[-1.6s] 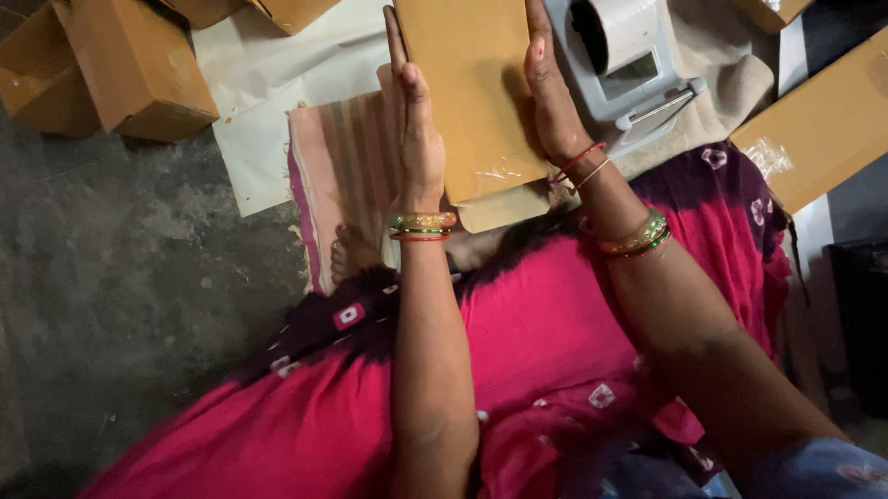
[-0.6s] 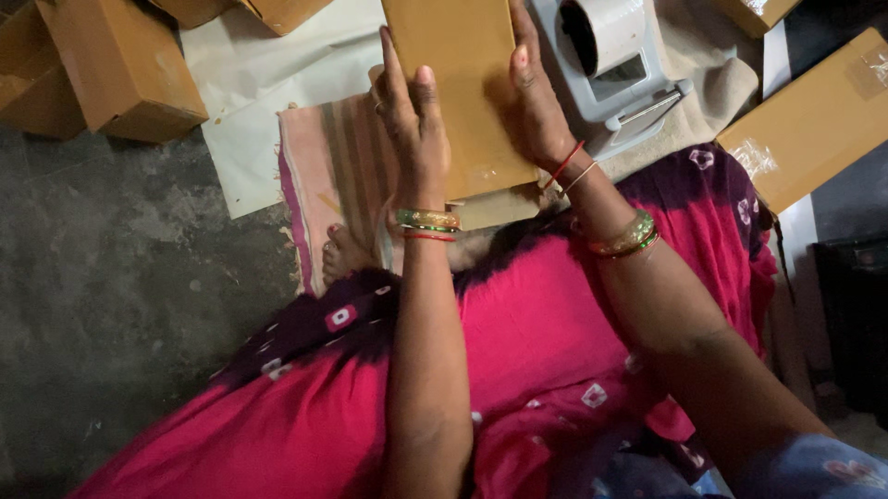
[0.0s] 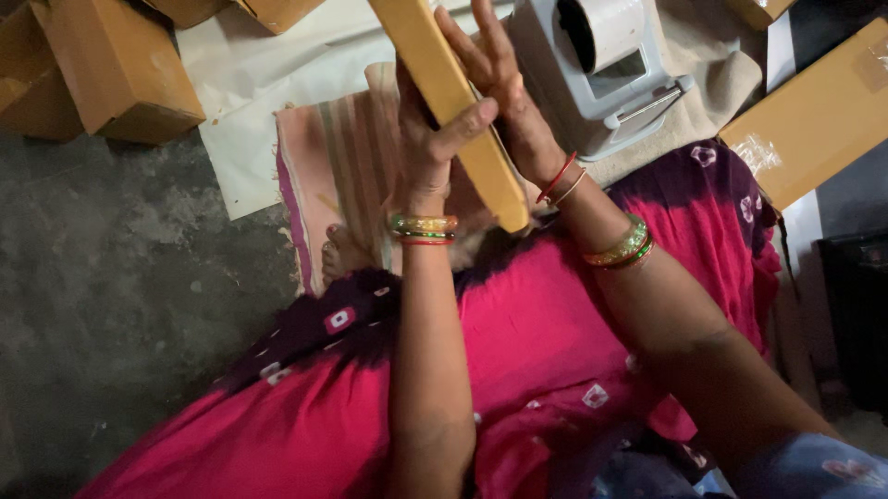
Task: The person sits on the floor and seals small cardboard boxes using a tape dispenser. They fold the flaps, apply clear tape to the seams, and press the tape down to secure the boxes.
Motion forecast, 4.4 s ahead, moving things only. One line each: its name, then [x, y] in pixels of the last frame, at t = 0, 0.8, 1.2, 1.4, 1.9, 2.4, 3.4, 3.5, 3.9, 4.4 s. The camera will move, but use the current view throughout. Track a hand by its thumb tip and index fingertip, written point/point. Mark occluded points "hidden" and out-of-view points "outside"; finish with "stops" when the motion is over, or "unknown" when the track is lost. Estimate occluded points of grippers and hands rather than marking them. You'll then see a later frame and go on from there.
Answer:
flat brown cardboard box: [448, 97] [445, 96] [451, 111] [465, 124] [470, 136] [478, 138] [481, 141] [478, 143] [480, 146] [465, 144]
left hand: [489, 108]/[453, 46] [366, 69]/[364, 29] [393, 49]/outside [417, 51]/[404, 20] [423, 55]/[427, 34] [439, 52]/[390, 14] [443, 56]/[435, 16] [444, 52]/[437, 20] [463, 61]/[444, 34] [453, 62]/[425, 52]
right hand: [518, 94]/[487, 14] [489, 66]/[506, 12] [510, 50]/[520, 32] [517, 59]/outside [532, 45]/[535, 16] [532, 45]/[536, 27] [518, 51]/[520, 43] [507, 59]/[519, 43] [499, 64]/[515, 42] [638, 32]/[655, 2]

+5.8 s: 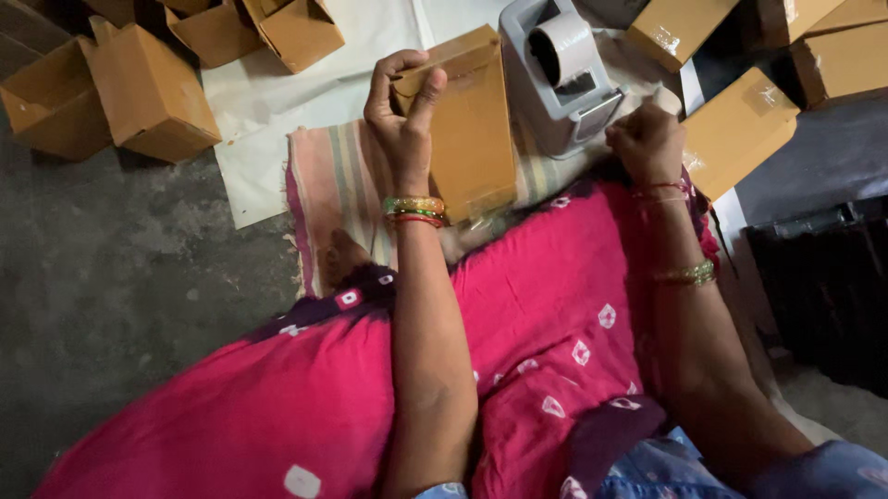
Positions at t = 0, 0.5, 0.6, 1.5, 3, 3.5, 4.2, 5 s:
flat brown cardboard box: [465, 125] [470, 106] [473, 106] [480, 124] [491, 131] [489, 132] [405, 111] [480, 109]
strip of clear tape: [606, 122] [576, 98] [525, 85] [474, 63] [486, 66] [479, 68] [356, 58] hidden
left hand: [438, 69]/[422, 60] [432, 66]/[423, 48] [434, 67]/[428, 48] [452, 76]/[449, 56] [467, 88]/[458, 62] [477, 88]/[462, 61] [349, 83]/[315, 62] [407, 95]/[407, 89]
right hand: [613, 130]/[626, 129] [594, 103]/[594, 91] [542, 94]/[544, 80] [477, 72]/[552, 15] [498, 79]/[500, 44] [514, 75]/[502, 46] [504, 146]/[495, 96] [504, 134]/[508, 86]

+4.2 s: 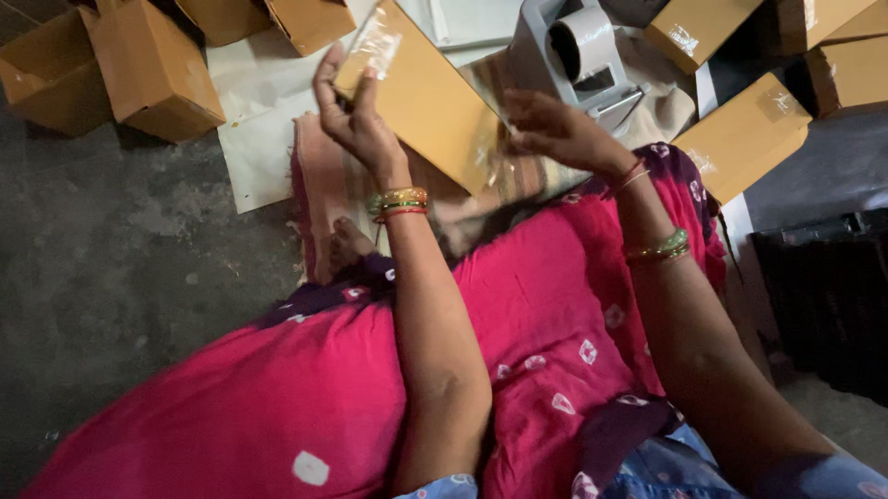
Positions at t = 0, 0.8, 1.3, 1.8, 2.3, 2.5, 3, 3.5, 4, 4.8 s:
flat brown cardboard box: [420, 101] [495, 103] [500, 119] [509, 117] [509, 120] stops
left hand: [366, 70]/[332, 46] [420, 86]/[418, 82] [496, 73]/[445, 34] [494, 68]/[477, 64] [498, 76]/[469, 49] [494, 83]/[463, 57] [486, 85]/[476, 54] [492, 86]/[491, 82] [508, 79]/[479, 62] [511, 94]/[499, 61]
right hand: [517, 141]/[509, 92] [523, 125]/[529, 77] [514, 102]/[563, 41] [537, 68]/[567, 54] [535, 69]/[575, 41] [546, 72]/[560, 40] [546, 77]/[536, 66] [549, 80]/[537, 74] [517, 76]/[564, 58] [517, 92]/[543, 57]

